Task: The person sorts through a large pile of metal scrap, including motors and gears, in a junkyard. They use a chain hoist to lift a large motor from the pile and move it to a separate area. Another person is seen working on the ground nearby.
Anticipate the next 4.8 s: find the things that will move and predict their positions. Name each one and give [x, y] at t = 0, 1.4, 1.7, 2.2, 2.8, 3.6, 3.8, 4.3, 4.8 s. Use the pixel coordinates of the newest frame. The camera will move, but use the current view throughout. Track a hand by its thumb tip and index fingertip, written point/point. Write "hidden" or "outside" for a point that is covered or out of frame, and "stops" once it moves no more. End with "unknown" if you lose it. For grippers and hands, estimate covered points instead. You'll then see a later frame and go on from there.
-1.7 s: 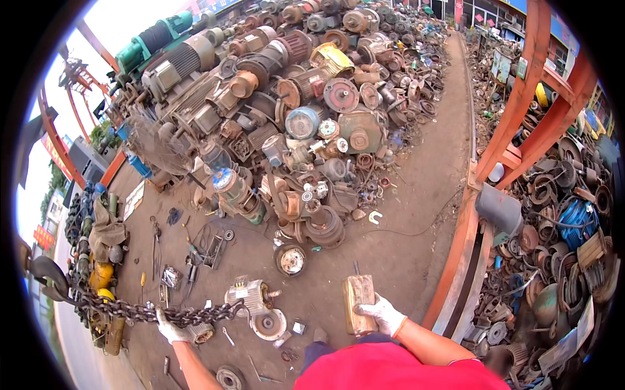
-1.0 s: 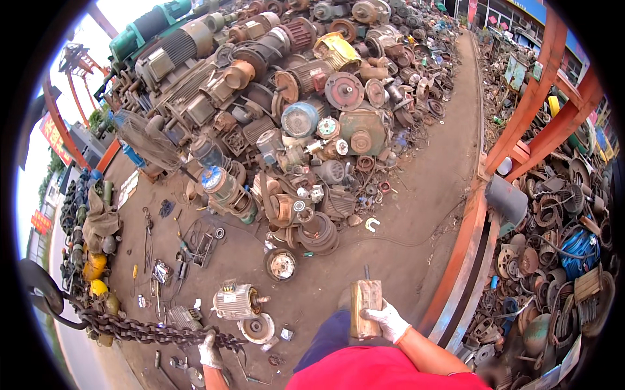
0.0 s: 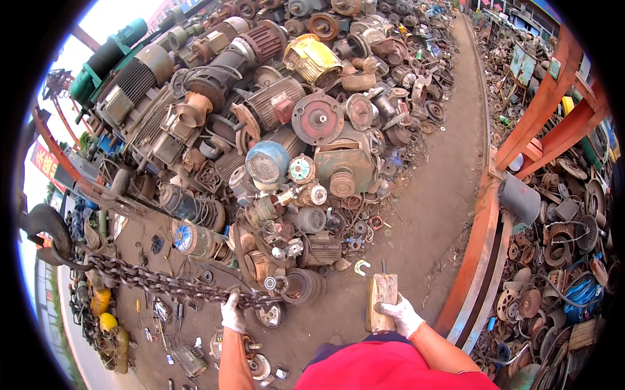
plastic-wrapped hoist remote control: [382, 302] [409, 131] [416, 115] [421, 105] [426, 105] [433, 110] [432, 112] [415, 116] [395, 120]
hoist chain with hooks: [171, 285] [244, 211] [253, 198] [271, 167] [277, 145] [303, 82] [293, 82] [262, 89] [250, 100]
left hand: [236, 292]/[237, 288] [320, 203]/[319, 201] [329, 199]/[328, 197] [349, 172]/[348, 172] [356, 162]/[352, 163] [366, 108]/[360, 109] [362, 108]/[356, 108] [339, 114]/[328, 113] [308, 119]/[304, 120]
right hand: [378, 307]/[379, 291] [410, 131]/[401, 130] [419, 115]/[407, 113] [424, 105]/[412, 104] [425, 92]/[416, 96] [430, 94]/[423, 101] [429, 97]/[423, 103] [411, 100]/[406, 108] [391, 104]/[386, 112]

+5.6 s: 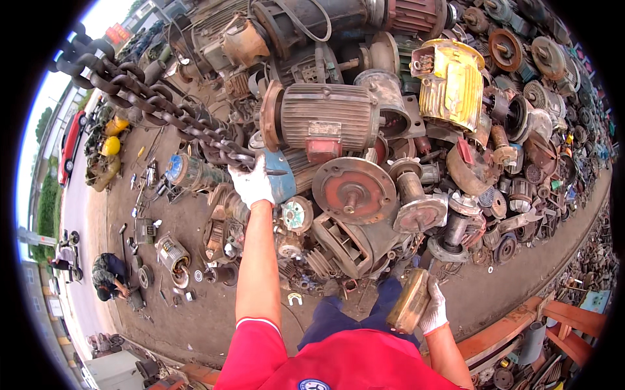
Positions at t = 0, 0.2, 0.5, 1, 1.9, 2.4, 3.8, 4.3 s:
plastic-wrapped hoist remote control: [409, 300] [419, 287] [405, 288] [412, 288] [429, 286] [428, 292] [406, 292] [403, 271]
hoist chain with hooks: [161, 109] [155, 104] [162, 100] [224, 61] outside [269, 13] outside hidden
ribbed brown motor with red terminal box: [322, 118] [322, 118] [322, 118] [322, 118] [322, 118] [322, 118] [284, 64] [272, 71]
left hand: [259, 153]/[237, 153] [248, 141]/[245, 145] [275, 150]/[267, 149] [305, 129]/[296, 129] [319, 70]/[309, 75] [305, 91]/[291, 87] [255, 75]/[239, 65] [244, 102]/[235, 81]
right hand: [434, 278]/[418, 276] [429, 288]/[417, 277] [409, 294]/[406, 276] [413, 295]/[415, 271] [432, 289]/[433, 272] [442, 278]/[434, 275] [425, 273]/[409, 269] [407, 276]/[404, 256]

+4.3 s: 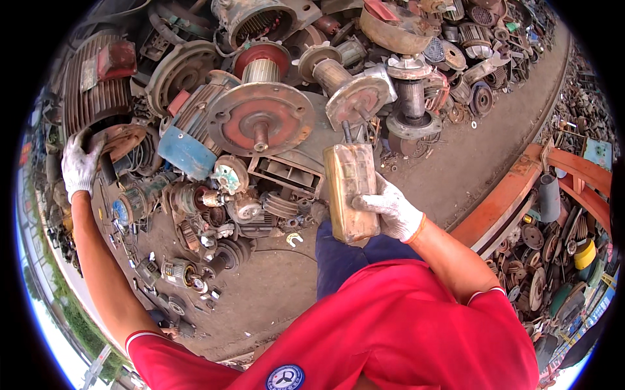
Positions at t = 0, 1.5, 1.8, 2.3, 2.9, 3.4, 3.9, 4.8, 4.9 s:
plastic-wrapped hoist remote control: [352, 193] [369, 199] [382, 194] [424, 188] [421, 192] [412, 190] [399, 191] [391, 128] [392, 110]
ribbed brown motor with red terminal box: [101, 90] [134, 35] outside outside outside outside stops
left hand: [98, 138]/[81, 130] [125, 96]/[102, 91] [169, 27]/[144, 27] outside outside [202, 14]/[182, 7] [226, 64]/[210, 57] [243, 8]/[219, 3] [237, 3]/[213, 2]
right hand: [357, 202]/[347, 170] [381, 182]/[360, 175] [397, 175]/[374, 170] [446, 171]/[423, 164] [433, 174]/[419, 172] [423, 168]/[408, 167] [408, 170]/[394, 171] [401, 111]/[388, 108] [402, 94]/[389, 92]

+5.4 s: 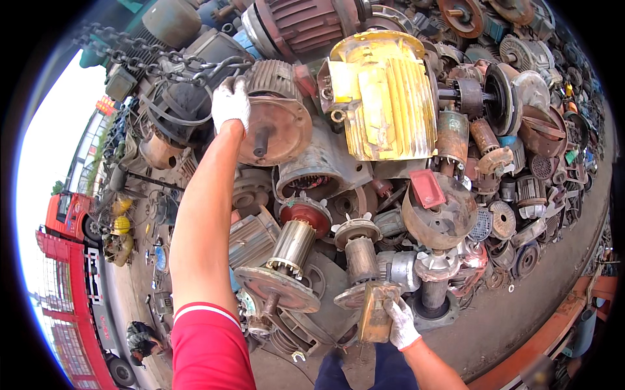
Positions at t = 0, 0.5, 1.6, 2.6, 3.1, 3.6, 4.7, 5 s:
plastic-wrapped hoist remote control: [378, 311] [369, 310] [369, 314] [368, 308] [352, 337] [352, 375] outside outside
hoist chain with hooks: [156, 58] [173, 50] [196, 49] [261, 129] [180, 188] [111, 256] [106, 294] [97, 277]
left hand: [241, 78]/[231, 80] [230, 65]/[215, 80] [249, 56]/[251, 54] [251, 119]/[256, 113] [231, 193]/[232, 177] [267, 275]/[269, 265] [198, 309]/[199, 295] [193, 300]/[195, 288]
right hand: [386, 303]/[382, 292] [372, 308]/[372, 300] [368, 313]/[373, 303] [372, 301]/[370, 289] [351, 334]/[358, 319] [355, 375]/[359, 358] outside/[323, 376] outside/[321, 374]

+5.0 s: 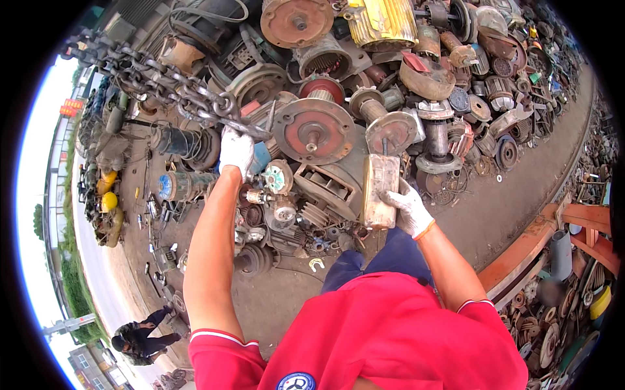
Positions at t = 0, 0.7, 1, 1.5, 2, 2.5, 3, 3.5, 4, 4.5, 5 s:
plastic-wrapped hoist remote control: [381, 191] [391, 204] [405, 203] [396, 190] [389, 184] [389, 192] [392, 201] [387, 205] [398, 199] [406, 201] [421, 199]
hoist chain with hooks: [161, 80] [160, 35] [172, 25] [172, 25] [172, 25] [172, 25] [123, 73] [136, 157] [139, 116] [180, 61] [215, 25]
left hand: [244, 132]/[247, 122] [239, 61]/[240, 65] [233, 96]/[228, 98] [222, 104]/[213, 106] [205, 118]/[194, 122] [200, 119]/[187, 119] [201, 116]/[206, 100] [235, 152]/[229, 149] [272, 97]/[258, 105] [281, 86]/[270, 91] [302, 83]/[288, 83]
right hand: [384, 194]/[381, 176] [400, 189]/[393, 183] [414, 188]/[407, 184] [406, 179]/[394, 177] [396, 178]/[389, 168] [394, 185]/[389, 175] [398, 195]/[393, 186] [393, 198]/[385, 189] [406, 186]/[397, 181] [417, 186]/[407, 184] [429, 185]/[419, 184]

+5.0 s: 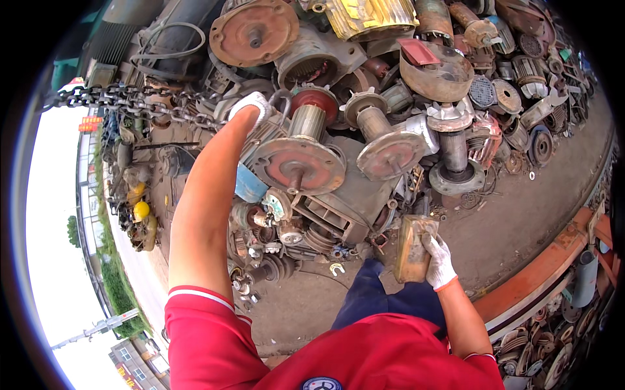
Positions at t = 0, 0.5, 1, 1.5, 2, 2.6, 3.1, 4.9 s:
plastic-wrapped hoist remote control: [416, 249] [423, 258] [409, 268] [414, 265] [430, 245] [419, 233] [408, 251] [338, 286]
hoist chain with hooks: [142, 100] [153, 99] [119, 182] [114, 177] [126, 85] [118, 140] [118, 111] hidden
rotor with round red flange: [300, 151] [300, 151] [300, 151] [300, 151] [285, 131] [262, 121] [239, 133] hidden
left hand: [274, 110]/[260, 113] [293, 133]/[284, 146] [255, 173]/[244, 166] [196, 152]/[197, 146] [170, 82]/[171, 79] [123, 125]/[126, 122] [108, 117]/[111, 109] unknown
right hand: [426, 235]/[419, 226] [436, 241]/[428, 232] [420, 249]/[412, 240] [422, 245]/[413, 238] [435, 223]/[426, 218] [418, 209]/[410, 209] [411, 225]/[402, 222] [340, 286]/[335, 263]

